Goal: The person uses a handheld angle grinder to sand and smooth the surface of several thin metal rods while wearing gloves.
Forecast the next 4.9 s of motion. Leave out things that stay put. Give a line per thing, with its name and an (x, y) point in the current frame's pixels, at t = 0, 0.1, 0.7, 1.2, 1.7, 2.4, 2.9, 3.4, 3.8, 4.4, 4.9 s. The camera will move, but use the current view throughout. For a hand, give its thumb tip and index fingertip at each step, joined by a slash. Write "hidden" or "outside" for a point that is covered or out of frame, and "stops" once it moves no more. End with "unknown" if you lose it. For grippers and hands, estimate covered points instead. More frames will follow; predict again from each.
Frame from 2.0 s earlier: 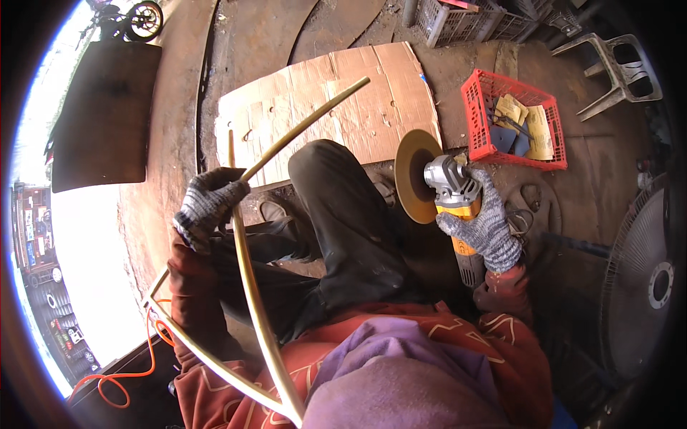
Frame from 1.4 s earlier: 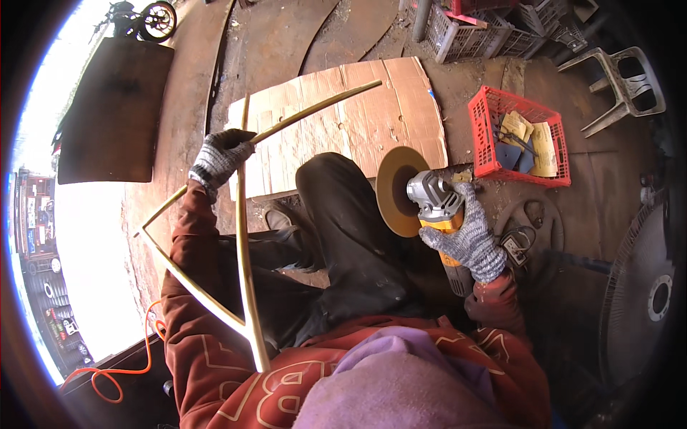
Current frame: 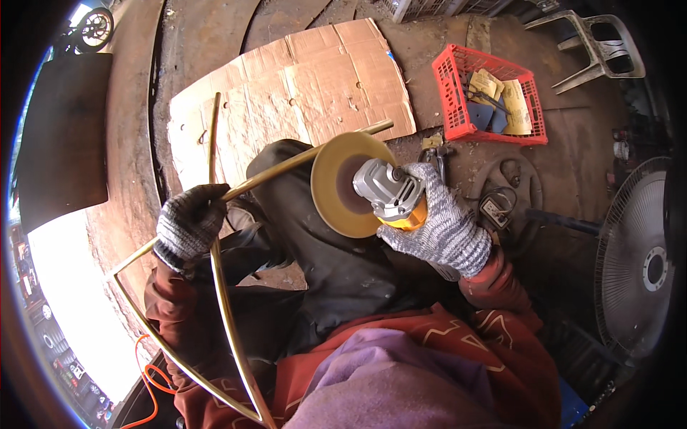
yellow angle grinder with sanding disc: (395, 201) (399, 193) (396, 192) (381, 197) (374, 197) (402, 196) (403, 200) (407, 198) (383, 210) (387, 201) (382, 208)
right hand: (384, 230)/(404, 171) (386, 224)/(406, 167) (382, 225)/(402, 164) (369, 232)/(385, 169) (365, 235)/(379, 167) (386, 231)/(403, 165) (389, 231)/(411, 174) (389, 231)/(416, 173) (368, 241)/(390, 181) (373, 233)/(395, 176) (365, 240)/(390, 182)

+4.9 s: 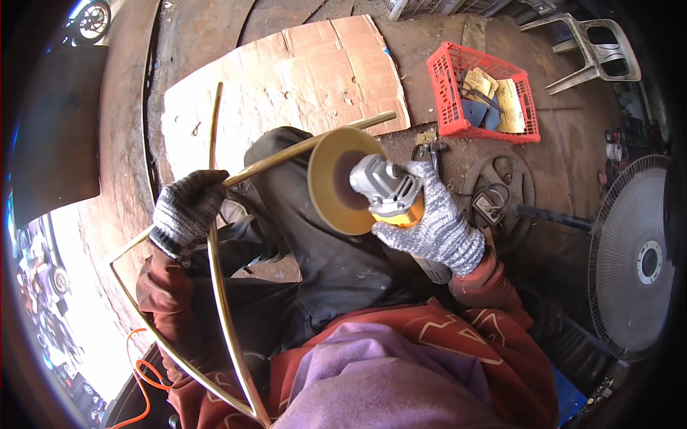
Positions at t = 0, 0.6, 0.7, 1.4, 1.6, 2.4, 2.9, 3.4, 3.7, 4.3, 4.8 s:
yellow angle grinder with sanding disc: (392, 195) (408, 124) (366, 106) (327, 121) (331, 121) (431, 122) (443, 172) (437, 182) (422, 197) (403, 187) (408, 184)
welded brass-colored metal rod frame: (214, 190) (212, 191) (219, 198) (228, 213) (228, 213) (215, 222) (55, 182) (206, 192) (232, 183) (228, 193) (226, 194)
left hand: (219, 189)/(221, 178) (223, 187)/(226, 174) (230, 198)/(231, 184) (241, 334)/(222, 306) (240, 390)/(222, 368) (234, 227)/(223, 227) (73, 154)/(71, 156) (229, 185)/(223, 188) (256, 183)/(251, 187) (243, 190)/(244, 187) (241, 190)/(242, 188)
right hand: (376, 228)/(399, 169) (406, 96)/(377, 97) (380, 57)/(345, 58) (343, 62)/(298, 87) (351, 60)/(296, 85) (419, 61)/(403, 77) (441, 165)/(424, 150) (420, 221)/(445, 155) (407, 232)/(433, 165) (384, 217)/(414, 155) (385, 212)/(419, 158)

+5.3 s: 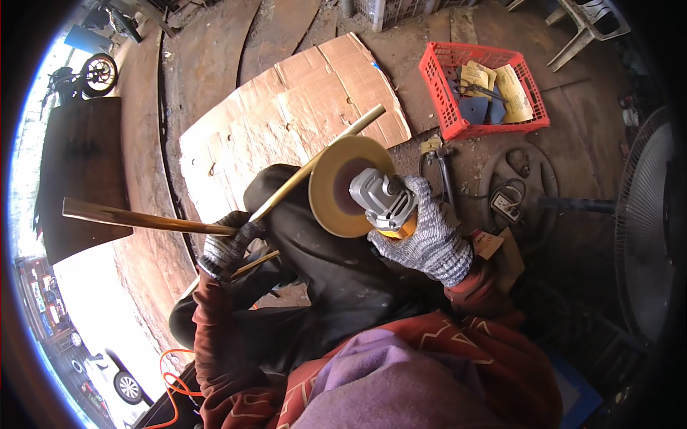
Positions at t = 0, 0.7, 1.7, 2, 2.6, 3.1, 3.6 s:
yellow angle grinder with sanding disc: (389, 206) (389, 196) (387, 197) (395, 192) (379, 207) (373, 208) (373, 211)
right hand: (375, 237)/(397, 180) (374, 224)/(399, 168) (376, 226)/(400, 164) (384, 223)/(410, 165) (368, 241)/(388, 177) (362, 239)/(382, 178) (364, 244)/(382, 183)

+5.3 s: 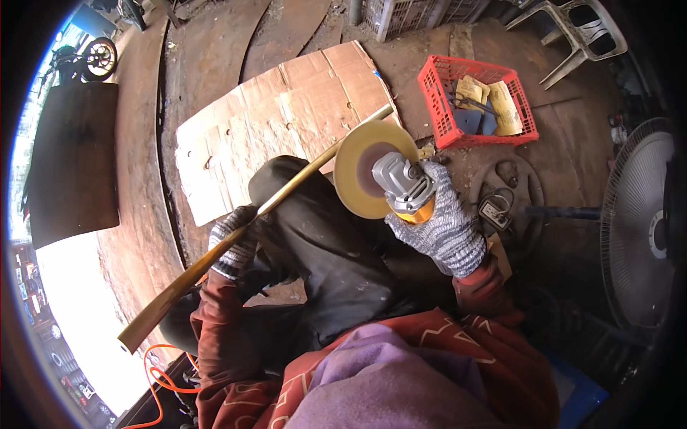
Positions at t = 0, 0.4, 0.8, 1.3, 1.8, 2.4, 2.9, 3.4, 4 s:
yellow angle grinder with sanding disc: (408, 191) (412, 192) (390, 197) (398, 178) (394, 178) (400, 170) (399, 172) (396, 172) (424, 169)
welded brass-colored metal rod frame: (249, 222) (229, 211) (240, 214) (239, 218) (238, 221) (241, 219) (244, 220) (246, 221) (250, 216)
left hand: (260, 223)/(254, 215) (247, 211)/(240, 206) (257, 213)/(250, 202) (251, 216)/(248, 205) (250, 220)/(246, 209) (256, 219)/(253, 201) (259, 219)/(253, 202) (253, 219)/(254, 200) (252, 215)/(252, 194)
right hand: (392, 222)/(417, 165) (397, 224)/(427, 167) (374, 227)/(397, 172) (383, 207)/(409, 155) (377, 208)/(404, 154) (386, 200)/(413, 150) (385, 202)/(412, 150) (386, 204)/(410, 147) (409, 201)/(433, 148)

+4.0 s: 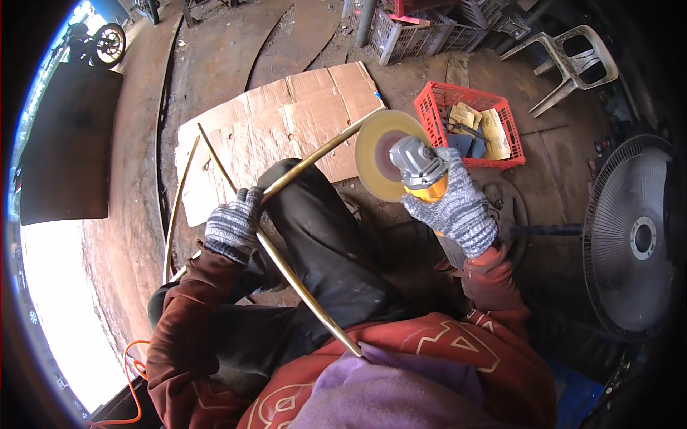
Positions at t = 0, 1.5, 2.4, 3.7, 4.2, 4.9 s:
yellow angle grinder with sanding disc: (422, 172) (385, 197) (401, 181) (418, 197) (436, 190) (421, 187)
welded brass-colored metal rod frame: (249, 211) (237, 233) (238, 232) (210, 187) (147, 162) (249, 205)
left hand: (251, 210)/(254, 190) (235, 232)/(243, 193) (234, 231)/(244, 191) (228, 185)/(212, 183) (165, 150)/(153, 155) (271, 198)/(257, 199)
right hand: (407, 201)/(431, 154) (377, 226)/(393, 176) (388, 207)/(408, 164) (401, 232)/(426, 166) (412, 225)/(443, 161) (399, 224)/(431, 158)

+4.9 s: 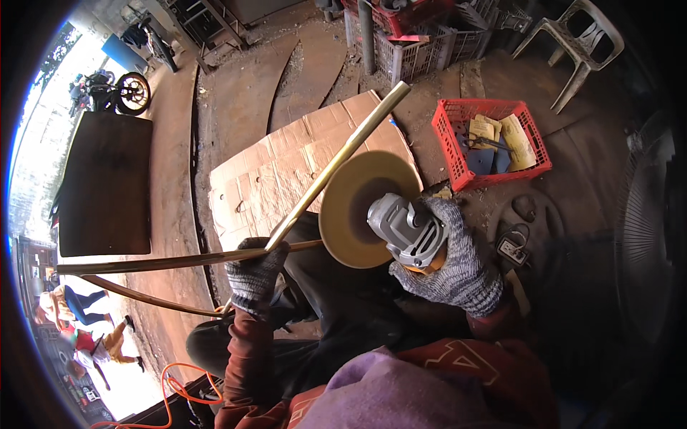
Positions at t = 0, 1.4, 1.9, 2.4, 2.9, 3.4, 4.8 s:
yellow angle grinder with sanding disc: (413, 235) (446, 208) (437, 214) (414, 240) (473, 250) (393, 257) (395, 228)
welded brass-colored metal rod frame: (266, 253) (286, 255) (286, 256) (284, 256) (172, 216) (232, 251) (240, 258)
left hand: (285, 246)/(274, 247) (303, 250)/(293, 248) (302, 251)/(291, 248) (299, 250)/(290, 247) (171, 201)/(178, 216) (233, 244)/(245, 240) (244, 253)/(250, 246)
right hand: (396, 271)/(421, 205) (427, 243)/(463, 179) (423, 251)/(453, 184) (408, 275)/(427, 208) (453, 283)/(492, 231) (385, 285)/(402, 226) (383, 259)/(404, 206)

